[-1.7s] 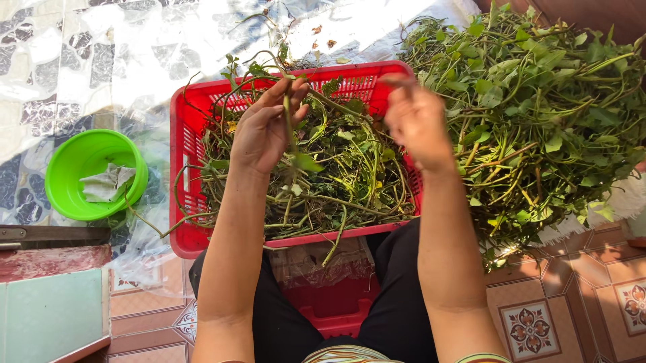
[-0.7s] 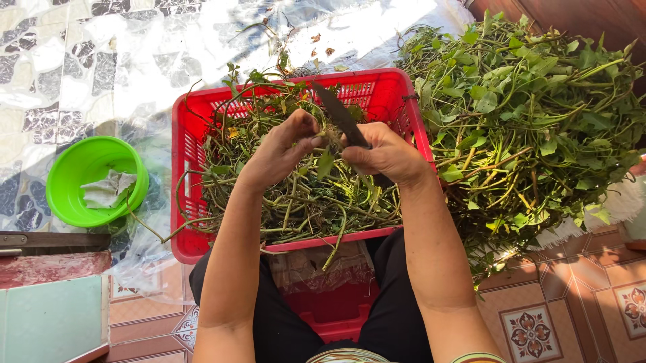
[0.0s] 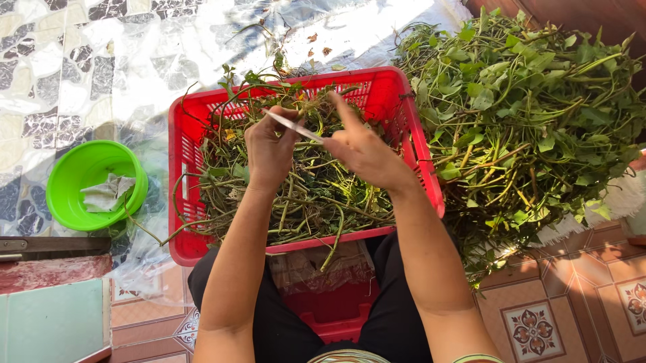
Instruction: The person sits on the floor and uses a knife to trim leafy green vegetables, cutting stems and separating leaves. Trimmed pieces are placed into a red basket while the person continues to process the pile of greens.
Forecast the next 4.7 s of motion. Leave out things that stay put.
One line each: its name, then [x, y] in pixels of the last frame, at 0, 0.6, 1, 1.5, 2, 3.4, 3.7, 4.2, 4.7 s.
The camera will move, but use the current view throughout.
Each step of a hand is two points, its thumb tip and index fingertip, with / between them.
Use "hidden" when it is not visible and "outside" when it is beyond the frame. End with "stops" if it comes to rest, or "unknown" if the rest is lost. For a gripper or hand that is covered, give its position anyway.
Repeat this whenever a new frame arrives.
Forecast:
kitchen knife: [303, 131] [366, 65] [329, 102] [349, 85] [318, 80] [343, 94] [348, 86] [314, 115] [315, 115]
long thick vine stem: [308, 109] [320, 111] [302, 96] [312, 105] [316, 111] [339, 111] [309, 90] [332, 106] [329, 105]
left hand: [300, 120]/[298, 117] [306, 125]/[303, 122] [284, 115]/[290, 102] [295, 121]/[308, 122] [303, 128]/[319, 129] [334, 146]/[337, 140] [274, 102]/[280, 102] [285, 112]/[291, 124] [305, 120]/[313, 110]
right hand: [328, 144]/[342, 96] [367, 85]/[373, 62] [339, 119]/[364, 66] [354, 97]/[351, 65] [341, 103]/[338, 72] [358, 105]/[363, 95] [362, 102]/[367, 85] [326, 133]/[329, 92] [328, 128]/[340, 98]

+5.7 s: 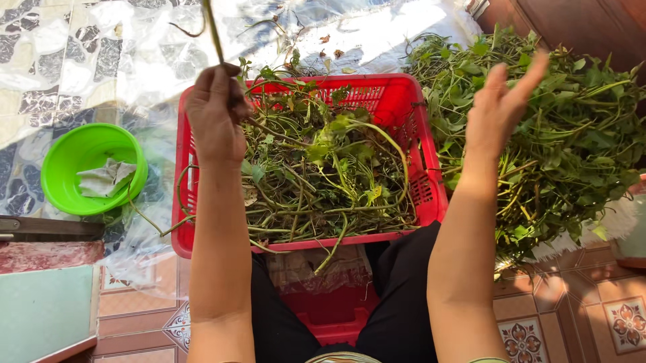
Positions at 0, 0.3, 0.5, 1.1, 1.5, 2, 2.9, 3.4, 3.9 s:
kitchen knife: [318, 130] [314, 135] [335, 111] [328, 110] [372, 85] [524, 60] [426, 75] [327, 109] [334, 107]
long thick vine stem: [217, 50] [342, 104] [365, 109] [342, 106] [363, 109] [326, 107] [354, 93] [330, 105] [341, 104]
left hand: [222, 68]/[236, 69] [320, 116]/[325, 127] [339, 130]/[347, 129] [309, 111]/[317, 114] [342, 137]/[346, 148] [318, 119]/[325, 132] [329, 129]/[323, 122] [310, 117]/[308, 104] [316, 124]/[310, 124]
right hand: [502, 71]/[543, 53] [327, 148]/[340, 96] [346, 120]/[363, 101] [349, 125]/[365, 80] [381, 99]/[400, 88] [519, 73]/[577, 67] [436, 87]/[421, 83] [346, 123]/[356, 101] [347, 115]/[367, 101]

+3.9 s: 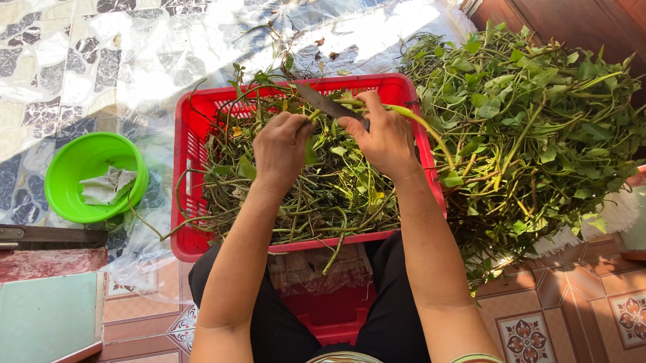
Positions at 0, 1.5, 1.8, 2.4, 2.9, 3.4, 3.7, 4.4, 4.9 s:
kitchen knife: [331, 106] [446, 75] [425, 81] [388, 72] [324, 116] [401, 61] [304, 139] [475, 53] [320, 131]
curved vine with dark node: hidden [272, 60] [281, 91] [329, 100] [316, 123] [322, 103] [327, 125] [342, 151] [334, 128]
left hand: [314, 123]/[308, 123] [245, 98]/[261, 92] [258, 105]/[273, 103] [293, 126]/[303, 126] [310, 128]/[317, 131] [292, 123]/[300, 119] [306, 133]/[315, 127] [328, 164]/[334, 166] [322, 138]/[325, 124]
right hand: [345, 114]/[364, 99] [453, 82]/[436, 67] [442, 90]/[409, 79] [400, 96]/[405, 93] [357, 140]/[371, 93] [404, 85]/[395, 75] [327, 150]/[329, 109] [467, 67]/[514, 59] [341, 139]/[350, 120]

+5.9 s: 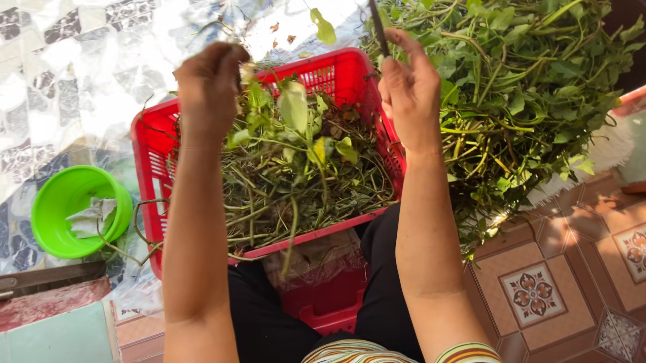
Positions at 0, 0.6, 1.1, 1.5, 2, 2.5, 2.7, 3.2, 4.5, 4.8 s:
kitchen knife: [380, 32] [296, 87] [276, 115] [285, 97] [296, 75] [346, 38] [347, 38] [259, 119] [384, 35] [387, 29]
thin leafy vine: [278, 101] [297, 147] [298, 143] [287, 119] [302, 103] [281, 116] [276, 119] [285, 145] hidden hidden
left hand: [237, 55]/[246, 57] [273, 132]/[276, 126] [277, 128]/[283, 127] [246, 104]/[253, 98] [296, 126]/[286, 104] [260, 127]/[266, 124] [254, 124]/[261, 117] [271, 123]/[277, 129] [265, 126]/[245, 104] [288, 135]/[296, 135]
right hand: [386, 63]/[387, 35] [314, 99]/[315, 83] [300, 133]/[294, 114] [343, 88]/[368, 47] [295, 104]/[298, 108] [340, 68]/[353, 57] [349, 68]/[398, 26] [293, 134]/[290, 100] [344, 70]/[360, 42] [353, 63]/[366, 38]

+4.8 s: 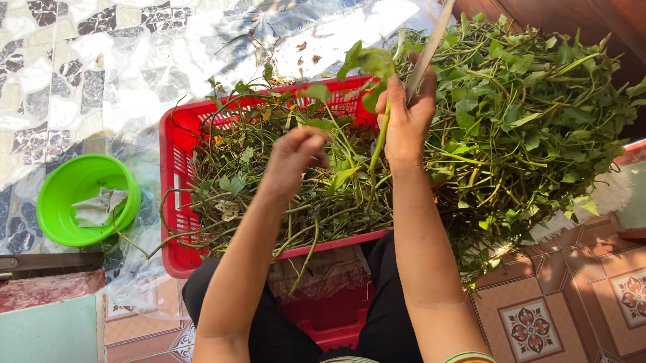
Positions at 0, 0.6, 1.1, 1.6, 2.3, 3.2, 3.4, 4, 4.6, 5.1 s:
kitchen knife: [428, 55] [429, 55] [376, 71] [349, 87] [381, 60] [315, 125] [313, 135] [426, 67] [324, 116] [413, 67]
leafy green vine shoot: [385, 116] [339, 106] [292, 78] [300, 102] [313, 108] [317, 139] [332, 133] [297, 122] hidden hidden
curved stem with root tuft: hidden hidden hidden hidden hidden hidden hidden hidden [329, 141] [352, 115]
left hand: [321, 140]/[327, 141] [312, 133]/[318, 132] [252, 115]/[265, 118] [267, 122]/[280, 130] [291, 126]/[302, 133] [311, 143]/[318, 142] [314, 138]/[322, 138] [300, 131]/[310, 131] [315, 168]/[318, 143] [319, 142]/[304, 106]
right hand: [393, 82]/[408, 61] [396, 77]/[410, 62] [389, 92]/[380, 60] [366, 109]/[360, 85] [381, 93]/[416, 53] [338, 144]/[345, 87] [327, 148]/[330, 121] [425, 88]/[447, 56] [341, 131]/[353, 111] [422, 96]/[404, 87]

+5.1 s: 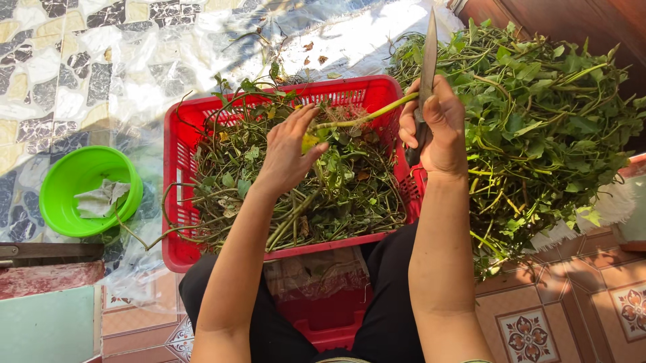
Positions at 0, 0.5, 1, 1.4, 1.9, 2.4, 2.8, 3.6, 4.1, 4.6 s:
kitchen knife: [427, 73] [390, 89] [311, 122] [303, 126] [337, 97] [364, 85] [316, 126] [367, 87] [323, 113] [308, 122]
curved stem with root tuft: [363, 118] [326, 100] [337, 104] [335, 96] [335, 98] [341, 98] [342, 100] [352, 114] [327, 116] [323, 108]
left hand: [328, 144]/[314, 107] [303, 129]/[300, 131] [306, 136]/[301, 135] [303, 137]/[294, 138] [294, 136]/[287, 135] [291, 137]/[283, 136] [292, 143]/[289, 141] [307, 154]/[308, 149] [310, 140]/[318, 146] [307, 138]/[313, 143]
right hand: [435, 101]/[416, 92] [384, 117]/[403, 76] [326, 141]/[322, 111] [317, 138]/[320, 95] [348, 117]/[371, 65] [369, 104]/[375, 77] [331, 144]/[354, 75] [377, 102]/[361, 85] [332, 131]/[349, 76] [323, 141]/[336, 92]

